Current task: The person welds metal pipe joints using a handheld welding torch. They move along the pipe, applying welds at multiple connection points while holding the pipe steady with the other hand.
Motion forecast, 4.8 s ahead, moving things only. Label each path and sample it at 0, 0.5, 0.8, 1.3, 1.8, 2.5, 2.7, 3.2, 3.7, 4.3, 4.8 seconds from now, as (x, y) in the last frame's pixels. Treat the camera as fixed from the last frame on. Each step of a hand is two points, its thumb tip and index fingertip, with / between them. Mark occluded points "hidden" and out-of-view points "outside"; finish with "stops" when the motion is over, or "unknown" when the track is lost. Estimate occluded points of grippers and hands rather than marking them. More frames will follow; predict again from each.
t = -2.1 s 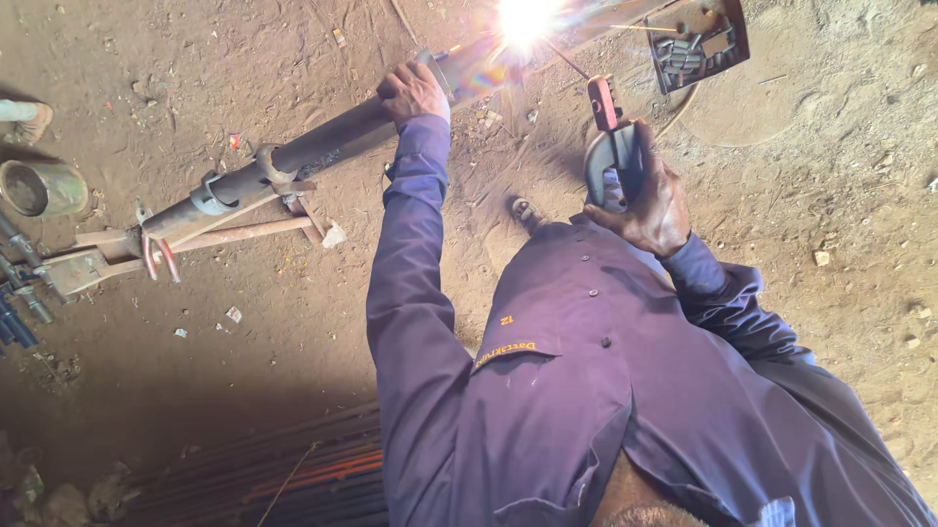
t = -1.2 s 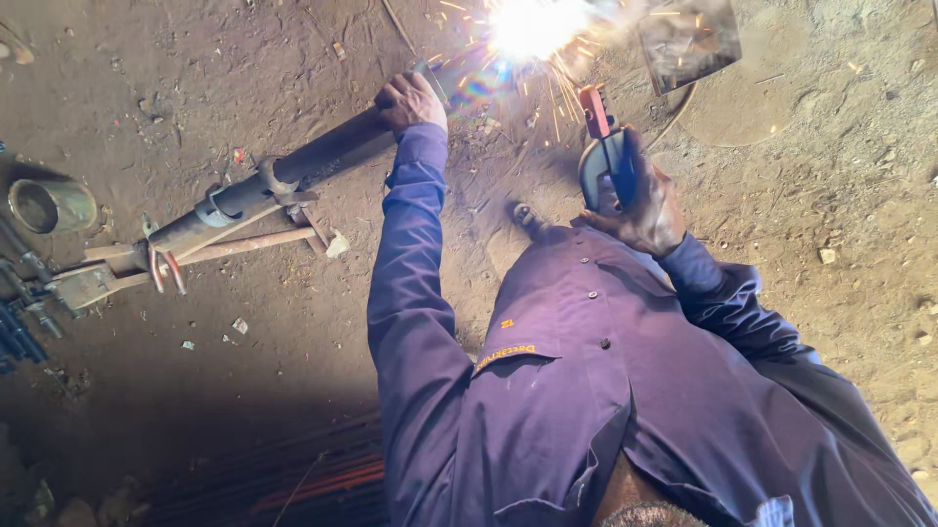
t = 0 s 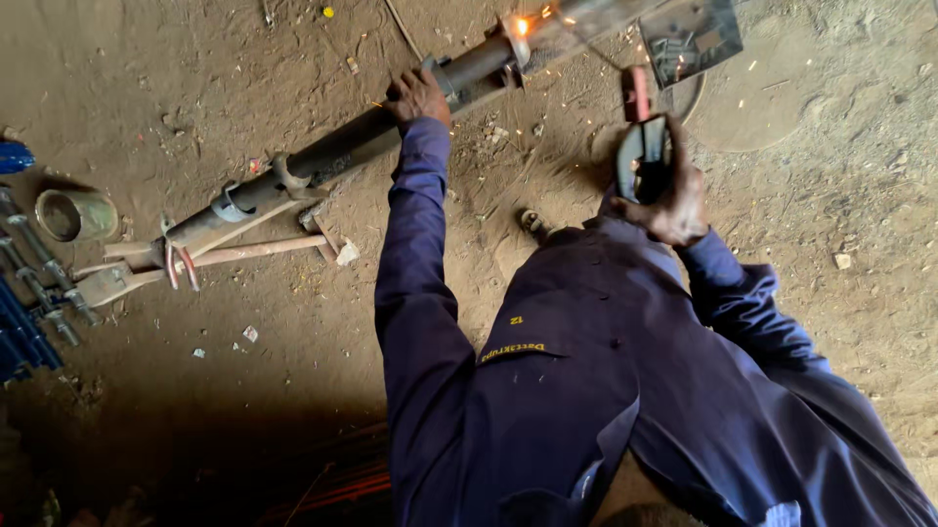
welding electrode holder with red tip: (642, 139) (749, 154) (790, 150) (856, 165) (833, 146) (736, 137) (698, 140) (644, 150) (656, 117) (632, 137) (586, 117)
long steel scaffolding pipe: (380, 123) (414, 99) (504, 45) (504, 45) (504, 45) (504, 45) (504, 45) (457, 99) (464, 98) (469, 87) (454, 94)
small metal lug: hidden hidden hidden hidden hidden (574, 105) (543, 111) (446, 53) stops
left hand: (432, 89)/(415, 70) (408, 129)/(380, 79) (557, 109)/(562, 83) (645, 57)/(650, 39) (650, 60)/(664, 28) (566, 112)/(561, 105) (537, 116)/(534, 108) (454, 102)/(451, 97) (445, 79)/(447, 74) (451, 75)/(450, 64) (383, 136)/(351, 120)
right hand: (616, 204)/(675, 116) (700, 211)/(789, 142) (735, 206)/(834, 142) (800, 220)/(899, 154) (789, 200)/(880, 129) (693, 191)/(777, 123) (657, 195)/(737, 128) (619, 209)/(677, 128) (632, 180)/(690, 89) (614, 199)/(659, 109) (593, 184)/(604, 83)

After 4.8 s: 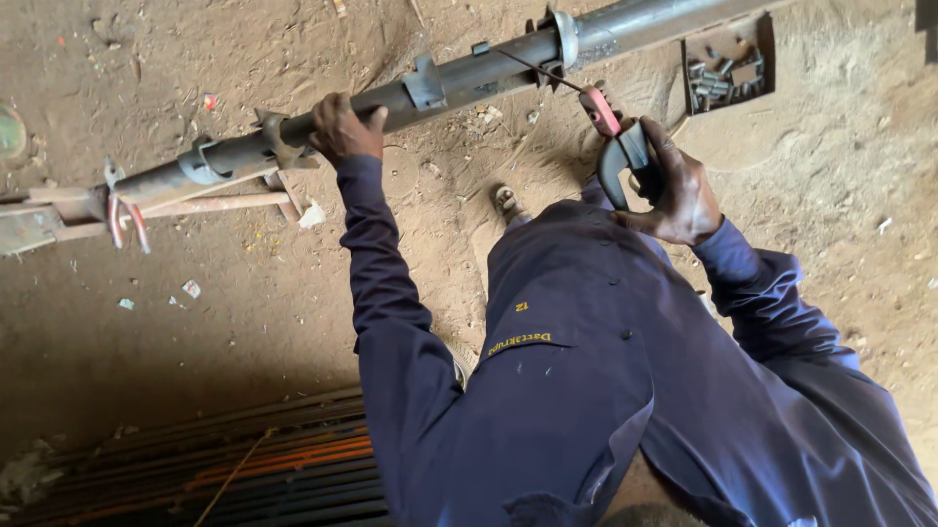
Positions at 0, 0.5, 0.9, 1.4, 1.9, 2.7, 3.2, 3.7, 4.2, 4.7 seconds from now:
welding electrode holder with red tip: (623, 146) (609, 135) (605, 128) (604, 130) (630, 112) (606, 99) (608, 95) (605, 94) (610, 91) (613, 88)
long steel scaffolding pipe: (469, 79) (462, 82) (492, 60) (503, 69) outside stops
left hand: (384, 113)/(349, 89) (385, 123)/(344, 92) (382, 122)/(347, 94) (381, 124)/(345, 92) (482, 225)/(452, 216) (572, 272)/(546, 276) (574, 266)/(548, 268) (575, 274)/(549, 277) (583, 266)/(557, 268) (583, 268)/(560, 269)
right hand: (615, 215)/(649, 115) (605, 202)/(633, 100) (600, 197)/(631, 95) (601, 199)/(628, 98) (632, 180)/(655, 67) (629, 163)/(621, 58) (626, 161)/(628, 49) (629, 161)/(622, 51) (635, 157)/(631, 45) (637, 155)/(638, 43)

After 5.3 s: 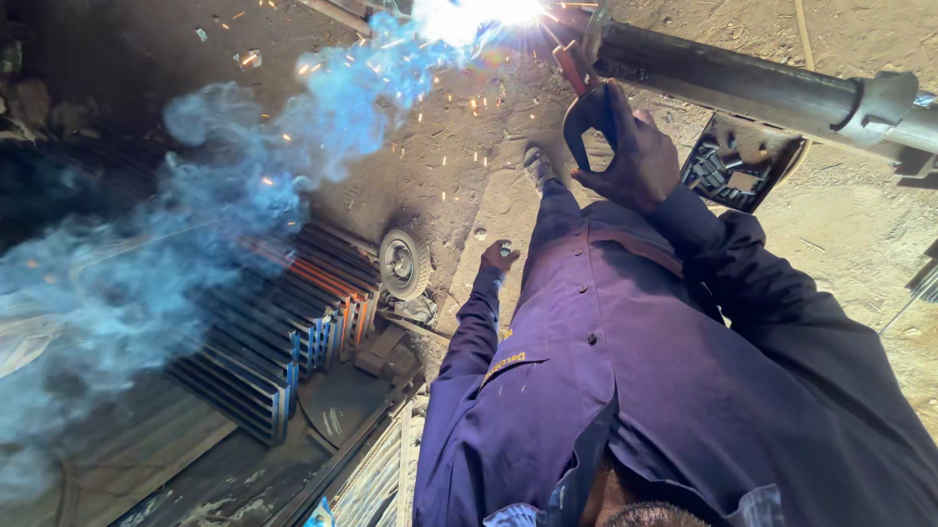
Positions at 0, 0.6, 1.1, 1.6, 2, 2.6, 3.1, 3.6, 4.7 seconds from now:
welding electrode holder with red tip: (588, 105) (584, 105) (581, 103) (580, 103) (581, 100) (605, 117) (627, 142) (666, 166) (575, 158)
long steel scaffolding pipe: (692, 69) (692, 69) (692, 69) (692, 69) (692, 69) (692, 69) (692, 69) (543, 28) (658, 40)
left hand: (528, 245)/(514, 232) (528, 247)/(513, 235) (525, 247)/(511, 235) (525, 247)/(512, 235) (524, 246)/(510, 234) (526, 239)/(512, 226) (483, 140)/(459, 113) (467, 16)/outside (508, 236)/(483, 210)
right hand: (577, 174)/(620, 76) (575, 172)/(616, 74) (573, 170)/(612, 73) (570, 170)/(610, 72) (569, 167)/(612, 72) (586, 185)/(638, 95) (602, 207)/(665, 121) (615, 214)/(705, 154) (571, 216)/(596, 130)

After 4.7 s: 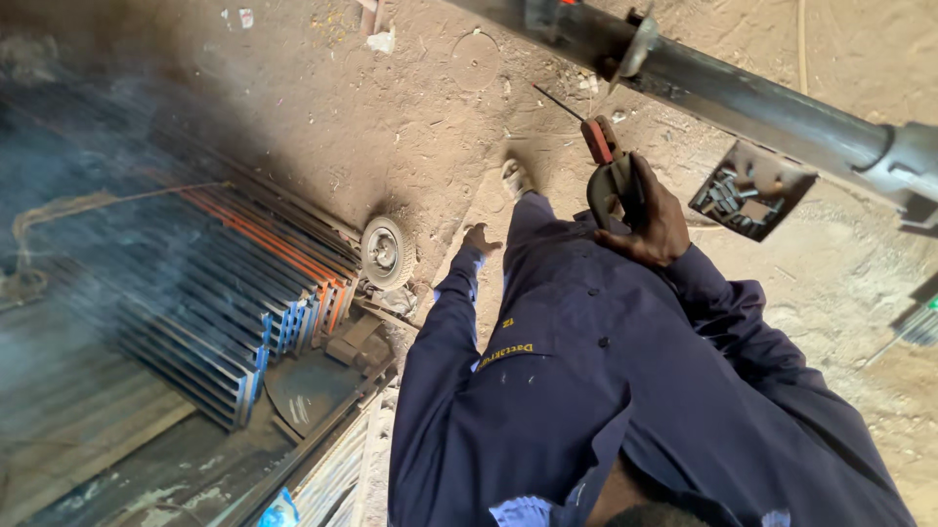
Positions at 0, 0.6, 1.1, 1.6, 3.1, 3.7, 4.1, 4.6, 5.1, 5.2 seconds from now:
welding electrode holder with red tip: (610, 174) (518, 142) (477, 132) (468, 105) (358, 76) (356, 71) stops
long steel scaffolding pipe: (689, 79) (689, 79) (689, 79) (535, 34) outside stops
left hand: (511, 241)/(487, 212) (405, 124)/(385, 100) (402, 12)/outside outside outside outside outside outside stops
right hand: (597, 234)/(636, 149) (503, 197)/(542, 125) (457, 180)/(501, 117) (441, 148)/(492, 92) (313, 100)/(382, 85) (311, 95)/(381, 80) (310, 95)/(380, 79) stops

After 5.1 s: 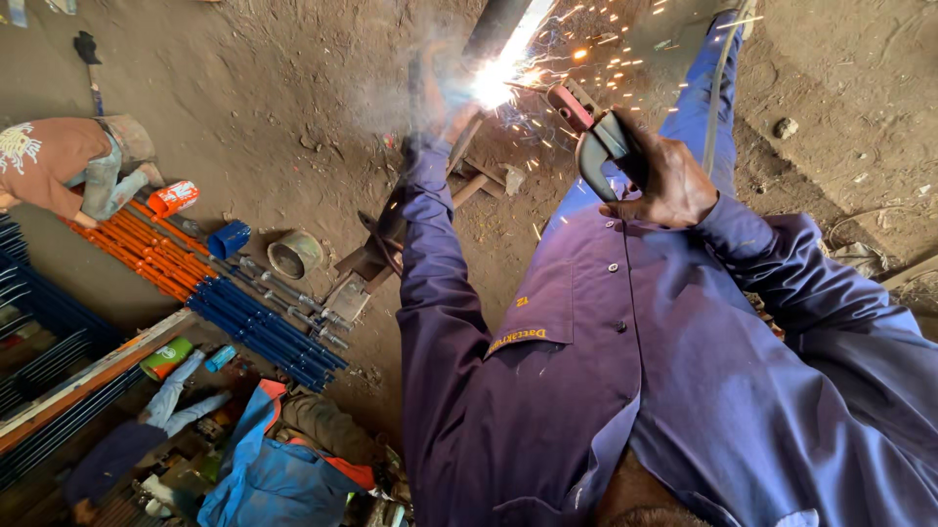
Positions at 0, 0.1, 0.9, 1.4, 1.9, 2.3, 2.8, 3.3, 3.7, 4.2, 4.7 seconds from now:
welding electrode holder with red tip: (599, 139) (597, 138) (625, 106) (582, 69) (541, 108) (486, 126) (425, 62) (418, 54) (418, 60) (410, 64) (422, 65)
steel cup collar: (460, 82) (458, 84) (447, 86) (422, 140) (416, 178) stops
left hand: (478, 84)/(444, 48) (475, 84)/(441, 48) (467, 100)/(437, 60) (446, 153)/(413, 118) (427, 216)/(394, 207) (551, 246)/(522, 246) (635, 200)/(611, 212) (643, 201)/(620, 215) (637, 203)/(617, 218) stops
right hand: (607, 213)/(622, 104) (605, 213)/(620, 103) (630, 193)/(651, 71) (618, 148)/(592, 19) (596, 179)/(542, 63) (553, 173)/(469, 84) (459, 81)/(413, 63) (452, 66)/(406, 57) (444, 67)/(405, 60) (439, 79)/(405, 72) (457, 73)/(418, 72)

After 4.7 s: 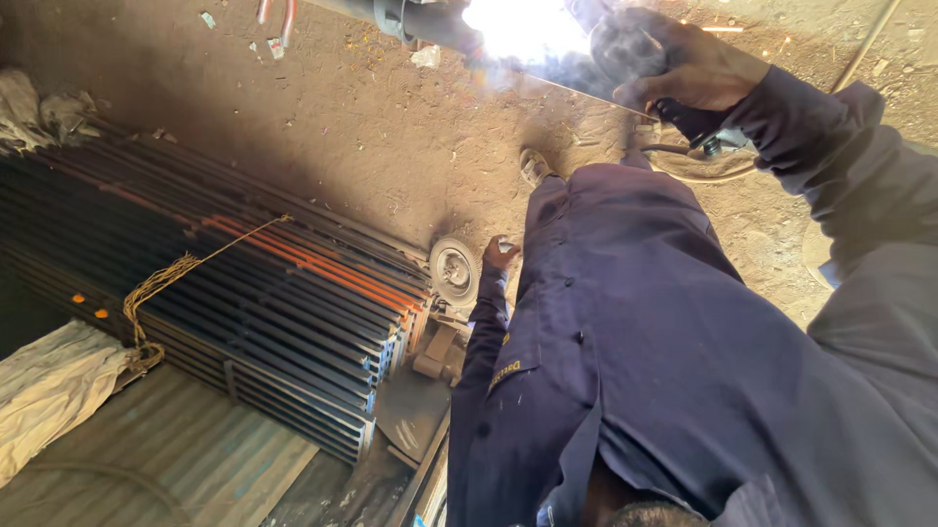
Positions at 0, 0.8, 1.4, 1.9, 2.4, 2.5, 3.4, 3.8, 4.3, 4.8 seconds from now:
welding electrode holder with red tip: (623, 44) (565, 133) (517, 162) (509, 157) (512, 155) (514, 153) (511, 162) (550, 174) (625, 216) (758, 345)
small metal lug: (506, 244) (461, 224) (442, 228) (440, 231) (443, 231) (443, 231) (443, 236) hidden hidden hidden
left hand: (527, 238)/(510, 225) (495, 220)/(481, 204) (463, 227)/(451, 210) (462, 229)/(450, 211) (464, 229)/(453, 211) (463, 229)/(454, 213) (465, 234)/(454, 215) (469, 224)/(459, 206) (509, 208)/(502, 187) (619, 236)/(626, 216)
right hand: (626, 100)/(612, 32) (540, 199)/(600, 109) (487, 213)/(549, 152) (479, 203)/(537, 151) (484, 203)/(533, 150) (486, 202)/(535, 149) (485, 203)/(538, 150) (508, 214)/(575, 168) (579, 249)/(659, 221) (691, 357)/(787, 359)

